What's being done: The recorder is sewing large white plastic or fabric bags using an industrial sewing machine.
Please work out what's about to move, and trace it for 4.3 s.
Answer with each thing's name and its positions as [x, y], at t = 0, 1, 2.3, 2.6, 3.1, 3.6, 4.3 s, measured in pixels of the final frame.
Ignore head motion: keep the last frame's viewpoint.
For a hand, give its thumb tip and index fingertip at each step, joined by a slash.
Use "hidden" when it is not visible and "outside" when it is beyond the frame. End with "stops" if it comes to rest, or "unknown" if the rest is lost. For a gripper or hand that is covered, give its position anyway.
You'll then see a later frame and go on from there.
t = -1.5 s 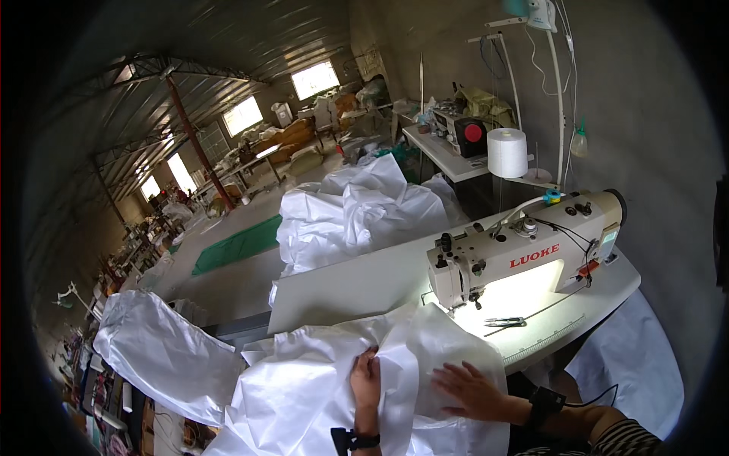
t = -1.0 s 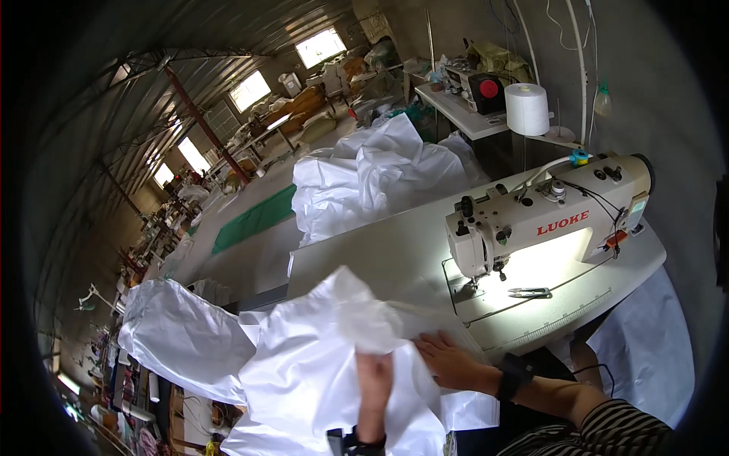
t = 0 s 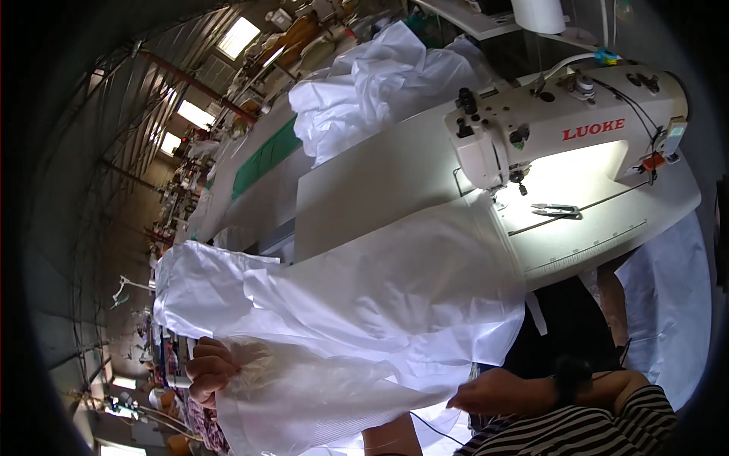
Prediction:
left hand: [246, 389]/[229, 375] [216, 389]/[203, 380] [446, 208]/[440, 210] [471, 231]/[466, 232] [492, 228]/[492, 221] [499, 232]/[508, 222] [501, 235]/[509, 225]
right hand: [460, 410]/[451, 402] [454, 415]/[456, 405] [515, 327]/[524, 296] [525, 345]/[519, 346] [533, 315]/[537, 292] [528, 325]/[525, 289] [523, 295]/[527, 283]

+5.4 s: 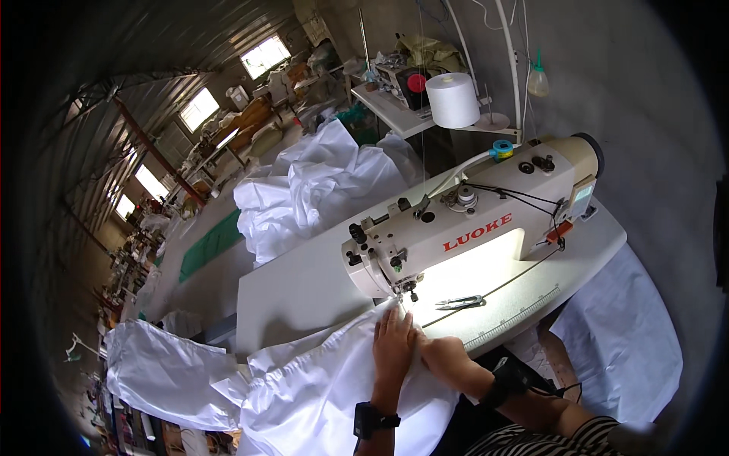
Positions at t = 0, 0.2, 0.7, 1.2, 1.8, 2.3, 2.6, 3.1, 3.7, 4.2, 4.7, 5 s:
left hand: [415, 328]/[406, 312] [411, 327]/[408, 310] [413, 332]/[414, 315] [401, 322]/[404, 308] [417, 434]/[395, 427] [420, 430]/[413, 421] outside outside outside outside outside outside
right hand: [426, 353]/[424, 333] [424, 336]/[421, 329] [419, 287]/[423, 289] [432, 333]/[439, 332] [463, 396]/[457, 383] [451, 426]/[448, 424] [458, 455]/[452, 454] outside [468, 405]/[467, 382] outside [443, 432]/[433, 417] [436, 385]/[433, 353]

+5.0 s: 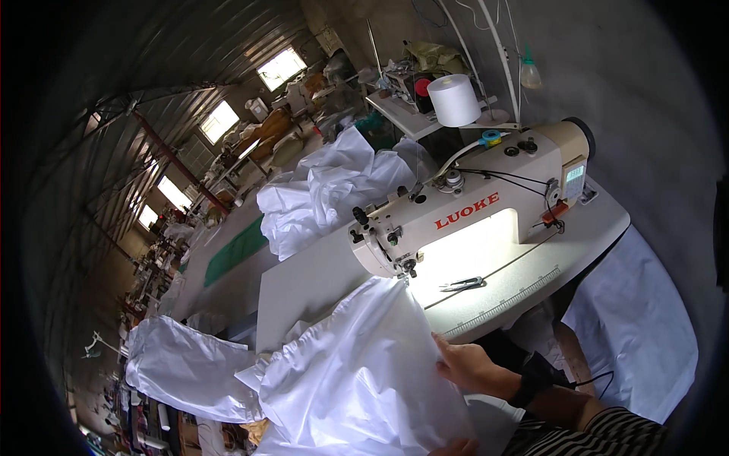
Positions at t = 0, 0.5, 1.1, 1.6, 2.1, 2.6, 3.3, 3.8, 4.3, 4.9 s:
left hand: outside/[469, 449] [436, 412]/[436, 404] [410, 357]/[408, 348] [419, 415]/[398, 412] [424, 446]/[422, 442] [456, 445]/[453, 442] [455, 434]/[459, 424] [426, 363]/[429, 354] [424, 377]/[413, 366] [421, 423]/[421, 418]
right hand: [441, 366]/[438, 334] [436, 362]/[431, 335] [418, 327]/[417, 303] [486, 399]/[482, 394] [498, 453]/[499, 444] outside [445, 372]/[441, 344] [424, 326]/[420, 307] [460, 367]/[462, 347] [471, 400]/[478, 390]

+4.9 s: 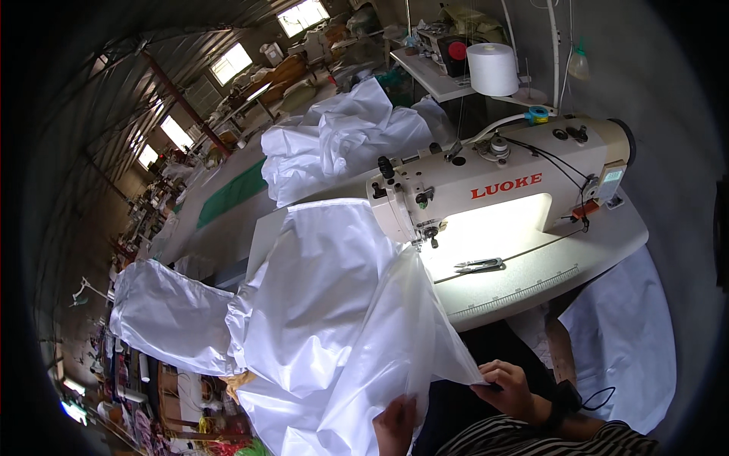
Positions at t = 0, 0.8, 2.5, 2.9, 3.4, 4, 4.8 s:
left hand: [411, 406]/[412, 400] [450, 400]/[452, 397] [344, 337]/[344, 327] [408, 388]/[412, 377] [413, 347]/[416, 325] [404, 319]/[410, 297] [368, 412]/[349, 400]
right hand: [469, 390]/[480, 381] [445, 371]/[432, 380] [430, 294]/[426, 269] [431, 286]/[430, 277] [428, 291]/[424, 270] [426, 289]/[422, 265] [409, 379]/[400, 364]

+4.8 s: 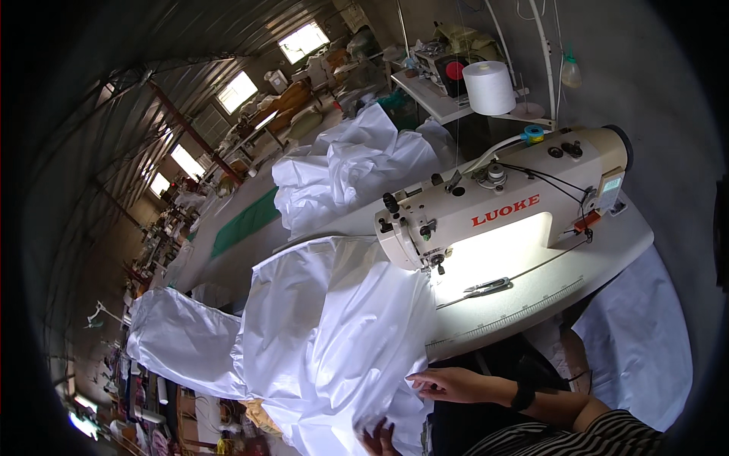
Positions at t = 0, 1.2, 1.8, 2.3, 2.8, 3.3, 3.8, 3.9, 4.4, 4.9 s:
left hand: [386, 430]/[367, 420] [299, 349]/[297, 338] [396, 392]/[404, 374] [330, 328]/[332, 310] [330, 330]/[327, 309] [397, 446]/[397, 419] [381, 422]/[385, 404] [382, 422]/[378, 405] [354, 398]/[334, 380] [342, 398]/[342, 394]
right hand: [423, 397]/[415, 384] [460, 422]/[465, 408] [477, 426]/[471, 426] [432, 282]/[443, 273] [450, 293]/[466, 293] [506, 391]/[509, 390] [405, 408]/[399, 408] [426, 412]/[421, 413] [481, 419]/[483, 422] [483, 419]/[477, 422]

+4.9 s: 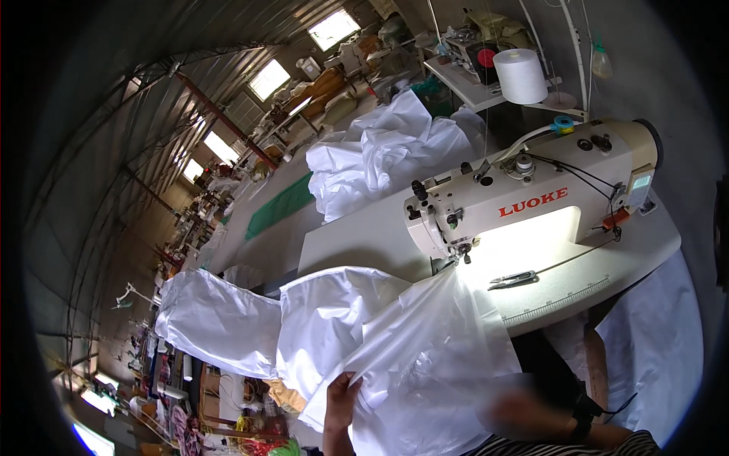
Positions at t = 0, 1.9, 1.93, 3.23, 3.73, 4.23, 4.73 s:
left hand: [362, 381]/[363, 377] [389, 409]/[379, 394] [387, 410]/[379, 396] [436, 434]/[436, 422] [446, 434]/[451, 427] [482, 395]/[485, 367] [460, 304]/[460, 288]
right hand: [496, 414]/[490, 416] [514, 399]/[518, 388] [512, 399]/[513, 389] outside/[473, 452] [450, 401]/[440, 398] [484, 383]/[482, 386] [487, 389]/[495, 388]

